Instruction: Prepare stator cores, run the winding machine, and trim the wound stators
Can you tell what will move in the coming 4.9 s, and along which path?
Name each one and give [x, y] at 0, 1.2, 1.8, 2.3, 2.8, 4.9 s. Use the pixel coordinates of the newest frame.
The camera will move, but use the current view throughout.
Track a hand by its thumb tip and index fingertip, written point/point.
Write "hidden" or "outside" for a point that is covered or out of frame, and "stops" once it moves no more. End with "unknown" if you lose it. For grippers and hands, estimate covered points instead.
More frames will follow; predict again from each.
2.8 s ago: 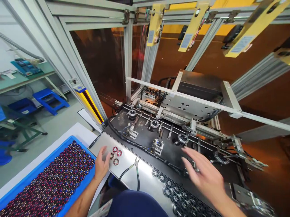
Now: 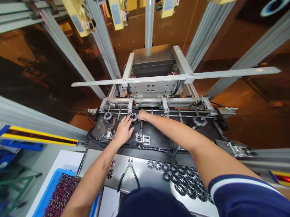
left hand: [132, 127]/[133, 118] [130, 129]/[134, 118] [143, 129]/[142, 118] [165, 130]/[166, 120] [160, 130]/[165, 120] [189, 131]/[201, 122]

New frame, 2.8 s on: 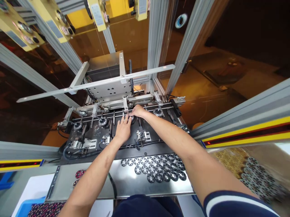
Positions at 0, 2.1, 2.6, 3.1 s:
left hand: [127, 127]/[131, 117] [151, 123]/[159, 113] stops
right hand: [128, 111]/[130, 110] [162, 108]/[164, 108] [162, 107]/[164, 107] [160, 105]/[162, 105]

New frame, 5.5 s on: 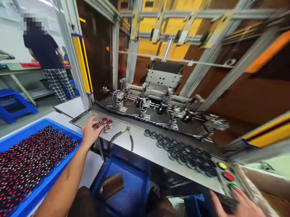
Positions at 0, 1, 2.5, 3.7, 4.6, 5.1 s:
copper-wound stator: [99, 125] [70, 213] outside outside outside outside
left hand: [102, 125]/[96, 115] [78, 213]/[62, 183] outside outside outside outside

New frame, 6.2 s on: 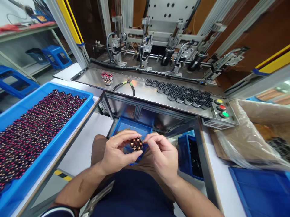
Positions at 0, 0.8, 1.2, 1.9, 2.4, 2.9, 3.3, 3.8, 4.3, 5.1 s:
copper-wound stator: [136, 144] [136, 144] [136, 146] [134, 147] [137, 151] [139, 149] [138, 147] [140, 142] [140, 144] [141, 150]
left hand: [141, 150]/[140, 136] [140, 150]/[138, 136] [141, 151]/[141, 138] [138, 152]/[140, 139] [143, 163]/[144, 143] [146, 162]/[144, 141] [146, 153]/[140, 139] [134, 147]/[144, 140] [130, 150]/[133, 145] [145, 163]/[138, 143]
right hand: [148, 140]/[148, 143] [147, 143]/[147, 151] [147, 144]/[146, 153] [145, 150]/[142, 154] [145, 167]/[141, 149] [149, 153]/[145, 157] [150, 149]/[146, 152] [150, 143]/[147, 147] [151, 142]/[148, 149] [150, 145]/[149, 157]

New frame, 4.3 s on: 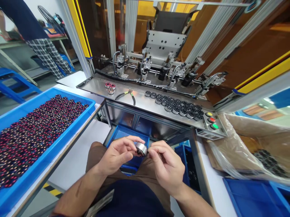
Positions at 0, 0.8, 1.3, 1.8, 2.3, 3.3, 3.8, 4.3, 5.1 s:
copper-wound stator: [141, 149] [142, 155] [142, 156] [142, 159] [146, 159] [144, 157] [138, 160] [131, 153] [138, 160]
left hand: [132, 155]/[135, 150] [145, 167]/[140, 148] [146, 166]/[145, 147] [141, 162]/[145, 151] [143, 167]/[148, 155] [140, 160]/[143, 153] [126, 168]/[134, 146] [123, 171]/[126, 146] [131, 140]/[148, 161]
right hand: [151, 148]/[148, 155] [150, 151]/[149, 162] [147, 150]/[147, 160] [147, 149]/[147, 160] [155, 160]/[152, 163] [149, 163]/[149, 155] unknown

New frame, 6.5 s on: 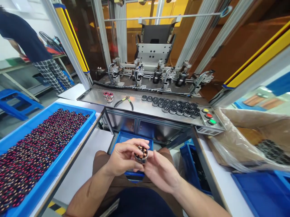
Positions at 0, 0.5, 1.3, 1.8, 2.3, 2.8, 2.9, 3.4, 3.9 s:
copper-wound stator: [141, 154] [145, 154] [142, 152] [140, 157] [128, 157] [108, 150] [106, 145] [105, 148] [121, 147]
green-handled cutting pliers: [126, 101] [126, 101] [126, 101] [126, 101] [126, 101] [126, 101] [126, 101] [137, 94] [147, 186]
left hand: [143, 168]/[141, 152] [149, 163]/[147, 146] [143, 157]/[145, 147] [138, 161]/[144, 146] [129, 162]/[132, 151] [110, 155]/[110, 144] [108, 152]/[107, 140] [107, 153]/[106, 141] [121, 152]/[120, 140]
right hand: [155, 151]/[141, 161] [149, 160]/[148, 149] [162, 148]/[159, 149] [144, 154]/[146, 160] [139, 163]/[136, 154] [124, 118]/[126, 116] [124, 103]/[128, 102] [141, 96]/[139, 93] [147, 206]/[141, 175]

